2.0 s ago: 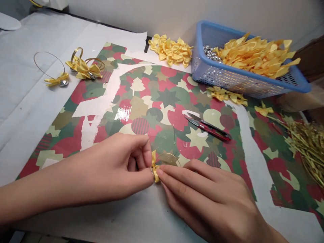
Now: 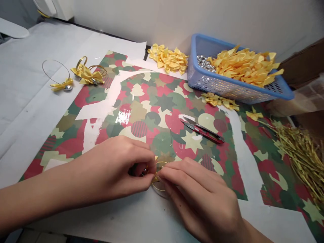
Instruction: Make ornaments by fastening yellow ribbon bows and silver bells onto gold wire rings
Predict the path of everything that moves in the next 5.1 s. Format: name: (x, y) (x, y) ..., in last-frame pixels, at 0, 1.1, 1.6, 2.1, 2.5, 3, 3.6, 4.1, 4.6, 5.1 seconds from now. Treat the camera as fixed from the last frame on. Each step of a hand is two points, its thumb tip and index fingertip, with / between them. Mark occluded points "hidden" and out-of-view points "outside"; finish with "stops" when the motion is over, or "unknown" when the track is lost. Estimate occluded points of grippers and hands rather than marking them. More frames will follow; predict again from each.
gold wire ring with yellow bow and silver bell: (158, 176) (156, 169) (153, 142) (162, 155) (156, 155) (153, 153) (153, 153) (151, 154) stops
red and black thread snips: (202, 131) (202, 131) (201, 128) (206, 130) (202, 144) (192, 160) (180, 168) (206, 164) (169, 156) (172, 156)
left hand: (145, 171)/(137, 183) (152, 168)/(149, 178) (147, 141)/(143, 141) (154, 155)/(161, 159) (153, 149)/(164, 150) (152, 150)/(164, 146) (150, 151)/(162, 145) (149, 151)/(161, 147) stops
right hand: (169, 176)/(159, 181) (165, 174)/(157, 172) (197, 130)/(201, 129) (209, 125)/(196, 126) (203, 150)/(191, 139) (189, 166)/(178, 157) (180, 175)/(172, 161) (197, 171)/(190, 160) (173, 162)/(173, 158) (174, 161)/(176, 159)

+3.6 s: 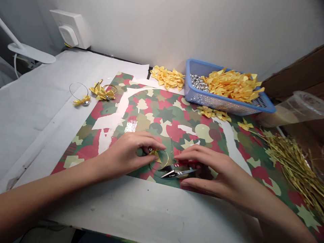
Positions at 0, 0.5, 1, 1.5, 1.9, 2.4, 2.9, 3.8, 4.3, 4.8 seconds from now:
red and black thread snips: (182, 171) (202, 166) (172, 160) (175, 161) (173, 163) (171, 166) (171, 165) (171, 165) (185, 155) (205, 134)
left hand: (156, 155)/(166, 151) (155, 155)/(166, 152) (156, 155)/(166, 152) (154, 156)/(166, 154) (153, 156)/(167, 157) (154, 157)/(167, 156) (154, 157)/(167, 156) (155, 157)/(169, 154) (155, 158)/(170, 154) (135, 111)/(140, 109)
right hand: (182, 177)/(175, 164) (196, 172)/(190, 164) (176, 165)/(176, 162) (177, 164)/(178, 164) (173, 166)/(177, 164) (171, 168)/(176, 166) (171, 168)/(176, 167) (172, 168)/(177, 166) (186, 161)/(188, 158) (198, 135)/(197, 132)

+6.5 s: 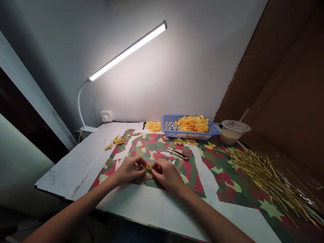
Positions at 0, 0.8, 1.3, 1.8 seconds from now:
gold wire ring with yellow bow and silver bell: (149, 169) (122, 151) (108, 141) (108, 141)
left hand: (145, 169)/(146, 168) (110, 129)/(108, 127) (146, 142)/(148, 137) (151, 157)/(157, 156)
right hand: (152, 169)/(154, 174) (156, 160)/(156, 164) (190, 134)/(196, 125) (225, 116)/(248, 112)

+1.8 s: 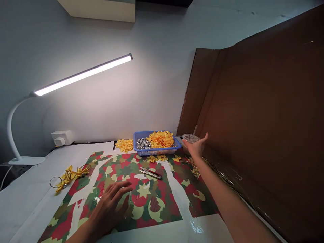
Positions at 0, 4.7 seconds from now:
plastic drink cup with straw: (189, 141) (177, 194)
left hand: (125, 194)/(133, 190) (123, 187)/(126, 183)
right hand: (186, 136)/(199, 131) (175, 186)/(188, 165)

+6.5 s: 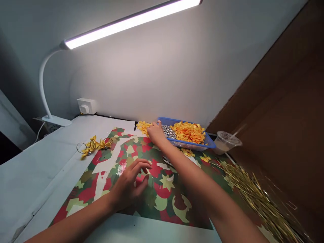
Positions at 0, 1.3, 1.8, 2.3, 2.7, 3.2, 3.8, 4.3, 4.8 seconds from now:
yellow ribbon bow: hidden (159, 177) (159, 173) (158, 172) (157, 168) (154, 166) (156, 164) (158, 163) (158, 162)
gold wire strand: hidden hidden hidden hidden hidden hidden hidden (273, 179) (273, 159)
left hand: (146, 174)/(152, 171) (156, 181)/(155, 173) (157, 173)/(154, 168) (159, 174)/(156, 168) (158, 170)/(153, 164) (157, 167)/(152, 162) (157, 166)/(152, 164) (161, 166)/(153, 162) (162, 166)/(153, 162)
right hand: (144, 133)/(144, 128) (163, 176)/(164, 174) (161, 175)/(164, 172) (162, 174)/(165, 171) (187, 153)/(189, 155) (234, 154)/(238, 152) unknown

